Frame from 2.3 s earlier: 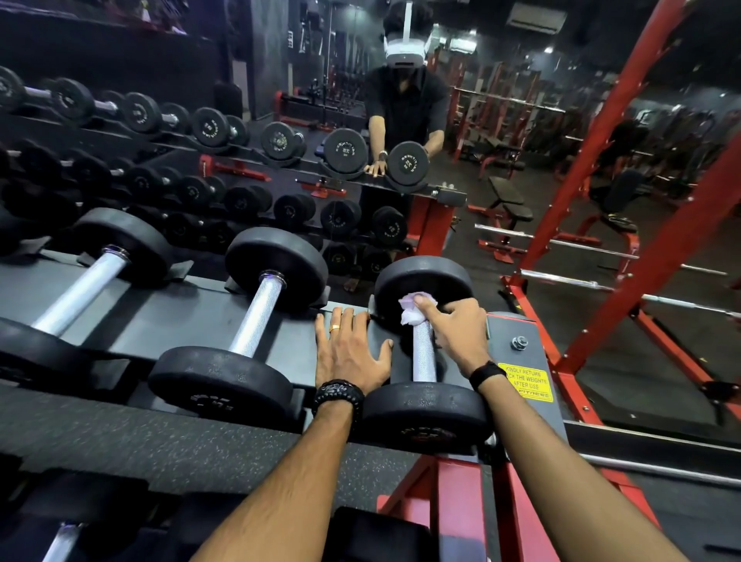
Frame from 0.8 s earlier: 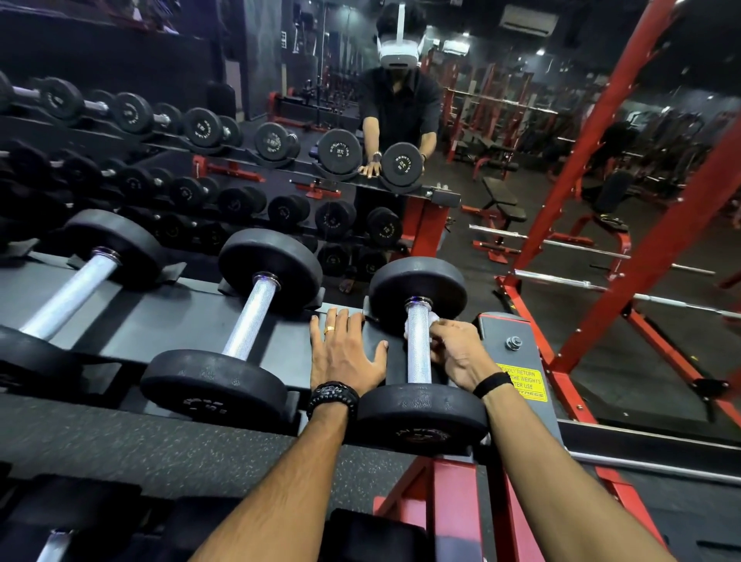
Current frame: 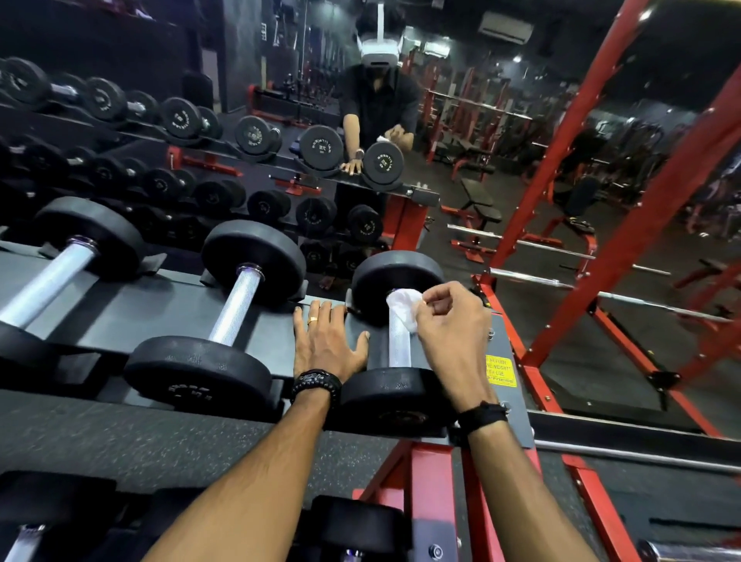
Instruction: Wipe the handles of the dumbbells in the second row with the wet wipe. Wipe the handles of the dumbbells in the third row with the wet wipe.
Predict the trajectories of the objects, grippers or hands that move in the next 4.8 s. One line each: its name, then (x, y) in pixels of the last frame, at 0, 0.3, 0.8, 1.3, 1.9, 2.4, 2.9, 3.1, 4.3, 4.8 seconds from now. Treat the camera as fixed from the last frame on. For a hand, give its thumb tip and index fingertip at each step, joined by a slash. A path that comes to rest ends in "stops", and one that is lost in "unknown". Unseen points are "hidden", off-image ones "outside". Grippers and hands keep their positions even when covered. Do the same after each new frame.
white wet wipe: (404, 306) (397, 311) (400, 464) outside outside outside outside outside outside outside
left hand: (362, 337)/(342, 316) (361, 339)/(343, 321) outside/(302, 527) outside outside/(235, 553) outside/(285, 543) outside/(282, 536) stops
right hand: (424, 307)/(422, 305) (417, 308)/(414, 303) (427, 466)/(429, 468) outside outside outside outside outside outside outside

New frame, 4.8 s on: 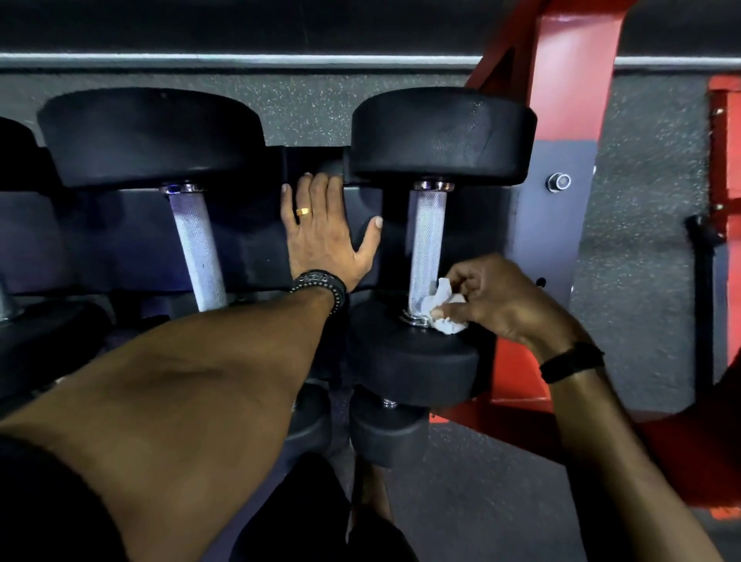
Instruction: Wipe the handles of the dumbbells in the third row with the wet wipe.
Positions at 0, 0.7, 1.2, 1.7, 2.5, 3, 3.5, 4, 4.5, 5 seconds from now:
white wet wipe: (445, 307) (438, 293) (443, 251) (438, 288) (411, 293) (433, 222) (456, 202) (443, 248) (461, 191) (406, 194)
right hand: (427, 322)/(440, 304) (423, 303)/(432, 295) (434, 257)/(439, 259) (440, 268)/(431, 286) (378, 249)/(395, 258) (417, 229)/(456, 223) (451, 210)/(460, 241) (434, 250)/(426, 265) (421, 229)/(443, 214) (393, 207)/(401, 194)

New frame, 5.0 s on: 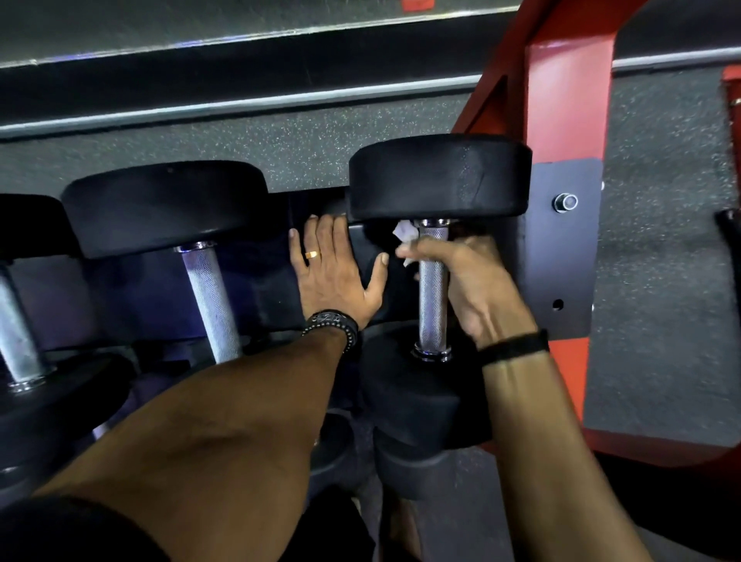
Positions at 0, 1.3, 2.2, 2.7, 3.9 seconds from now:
white wet wipe: (406, 235) hidden (448, 306) (450, 313) (416, 320)
left hand: (377, 252)/(333, 223) (375, 251)/(331, 222) (375, 253)/(330, 223) (383, 254)/(332, 217) (176, 258)/(155, 247)
right hand: (394, 249)/(402, 235) (415, 242)/(415, 232) (452, 302)/(452, 304) (456, 316)/(455, 306) (423, 324)/(431, 313)

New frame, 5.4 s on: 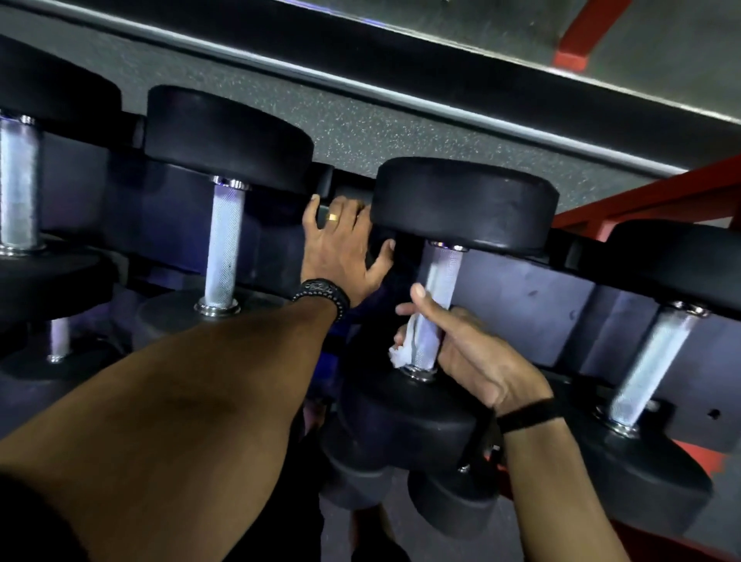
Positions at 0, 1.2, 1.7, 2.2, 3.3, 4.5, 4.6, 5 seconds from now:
white wet wipe: (404, 345) (442, 343) (431, 340) (441, 342) (414, 319) (447, 324) (450, 333) (459, 266)
right hand: (409, 288)/(395, 322) (434, 382)/(437, 365) (449, 347)/(431, 320) (439, 352)/(415, 337) (394, 342)/(406, 317) (452, 361)/(414, 338) (453, 365)/(421, 327) (439, 315)/(451, 261)

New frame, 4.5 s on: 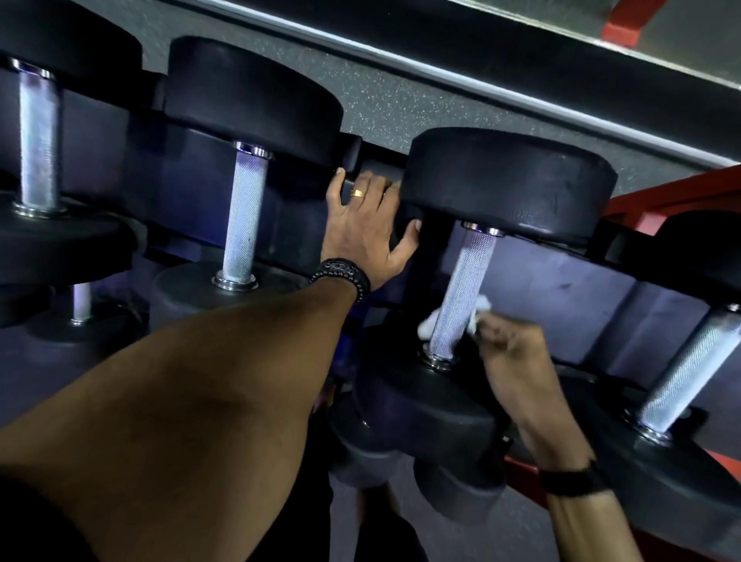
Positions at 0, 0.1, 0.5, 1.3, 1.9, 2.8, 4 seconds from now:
white wet wipe: (472, 313) (475, 323) (495, 252) (447, 228) (469, 242) (454, 237) (470, 330)
right hand: (475, 352)/(436, 325) (476, 356)/(445, 315) (468, 303)/(486, 247) (440, 235)/(447, 220) (470, 225)/(485, 249) (448, 244)/(453, 228) (473, 308)/(483, 326)

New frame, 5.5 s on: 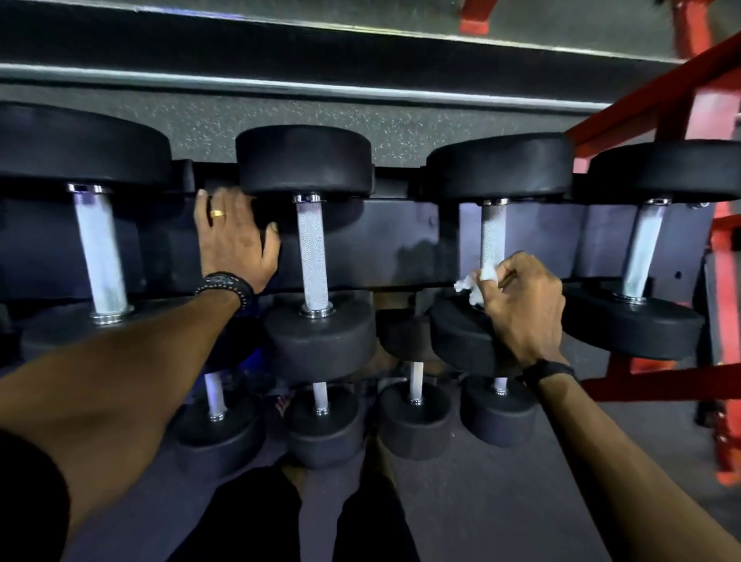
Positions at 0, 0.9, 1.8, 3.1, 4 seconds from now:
white wet wipe: (476, 285) (337, 285) (288, 286) (326, 275) (308, 220)
right hand: (482, 268)/(501, 282) (349, 287)/(337, 274) (288, 222)/(289, 269) (322, 298)/(313, 290) (322, 230)/(307, 221)

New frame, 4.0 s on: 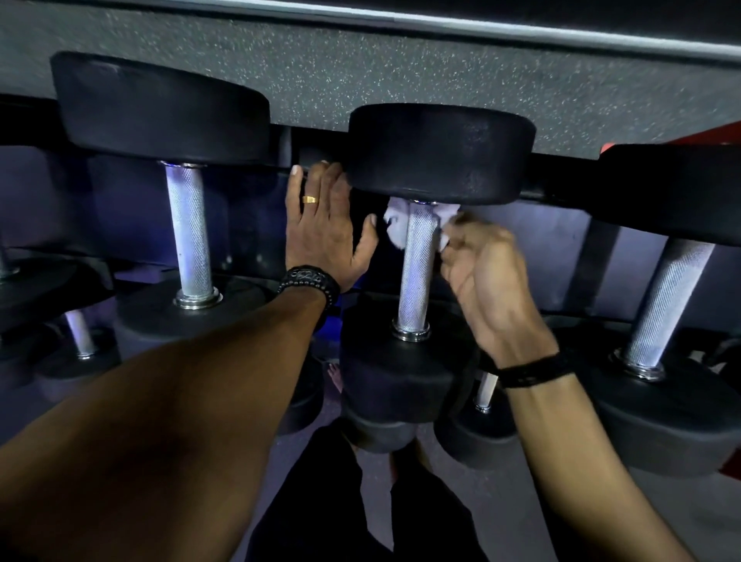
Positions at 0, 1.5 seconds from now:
white wet wipe: (419, 222) (444, 269)
right hand: (434, 236)/(419, 224) (426, 304)/(429, 281)

